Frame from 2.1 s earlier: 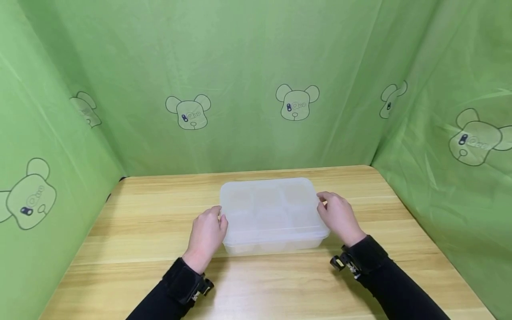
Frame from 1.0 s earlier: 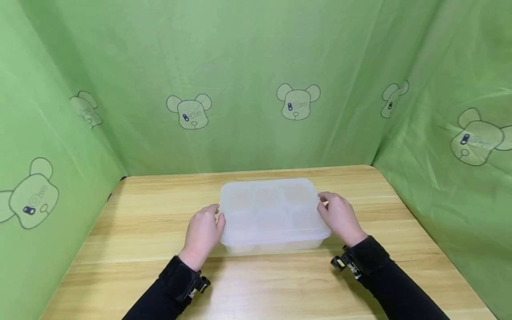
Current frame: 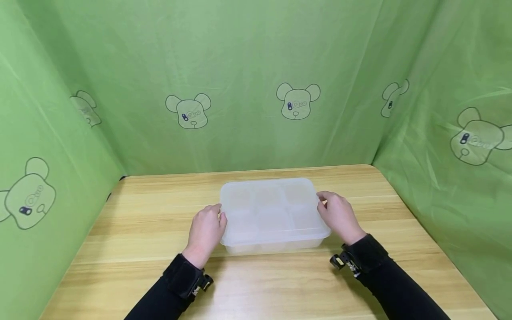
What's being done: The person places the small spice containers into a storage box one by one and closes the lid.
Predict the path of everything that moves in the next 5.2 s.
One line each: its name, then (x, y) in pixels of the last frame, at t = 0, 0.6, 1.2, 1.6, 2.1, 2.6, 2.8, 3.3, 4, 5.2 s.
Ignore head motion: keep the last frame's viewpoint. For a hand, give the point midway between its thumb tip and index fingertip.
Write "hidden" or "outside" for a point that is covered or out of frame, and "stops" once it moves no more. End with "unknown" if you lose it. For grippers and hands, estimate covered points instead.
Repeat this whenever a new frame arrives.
left hand: (235, 208) (234, 209) (234, 203) (233, 201) (231, 197) (235, 200) (236, 200) (235, 200) (236, 200) (233, 215)

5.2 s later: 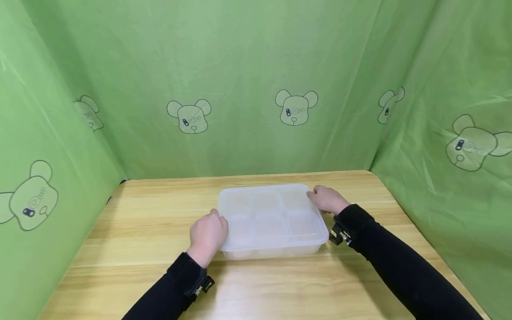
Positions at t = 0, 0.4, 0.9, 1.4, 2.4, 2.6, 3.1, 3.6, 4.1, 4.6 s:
left hand: (232, 218) (234, 233) (233, 234) (230, 230) (228, 210) (232, 208) (235, 194) (240, 188) (243, 183) (244, 181)
right hand: (322, 196) (320, 190) (315, 186) (317, 190) (331, 208) (334, 211) (337, 226) (335, 237) (329, 244) (324, 248)

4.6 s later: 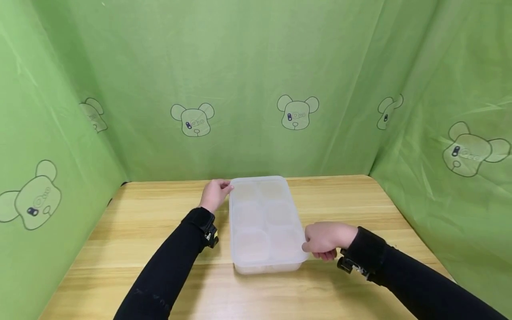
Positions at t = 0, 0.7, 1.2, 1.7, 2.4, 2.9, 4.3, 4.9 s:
left hand: (245, 184) (243, 196) (242, 205) (240, 202) (245, 207) (245, 206) (244, 203) (243, 211)
right hand: (325, 250) (313, 230) (306, 210) (303, 200) (302, 203) (301, 205) (300, 203) (302, 207)

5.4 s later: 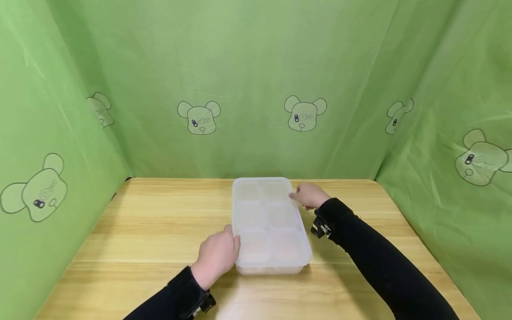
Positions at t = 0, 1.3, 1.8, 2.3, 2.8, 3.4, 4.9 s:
left hand: (247, 233) (248, 245) (242, 240) (234, 230) (232, 213) (234, 199) (234, 192)
right hand: (306, 198) (300, 182) (310, 188) (321, 197) (329, 209) (333, 223) (331, 234)

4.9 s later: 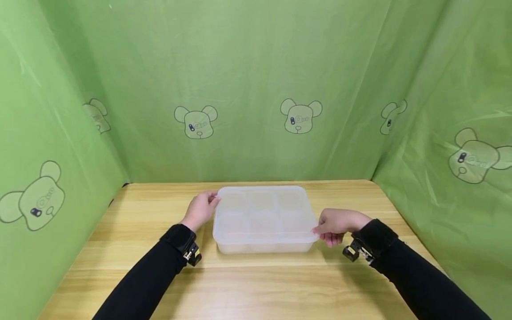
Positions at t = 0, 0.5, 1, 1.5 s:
left hand: (232, 195) (230, 208) (229, 218) (229, 218)
right hand: (330, 235) (323, 212) stops

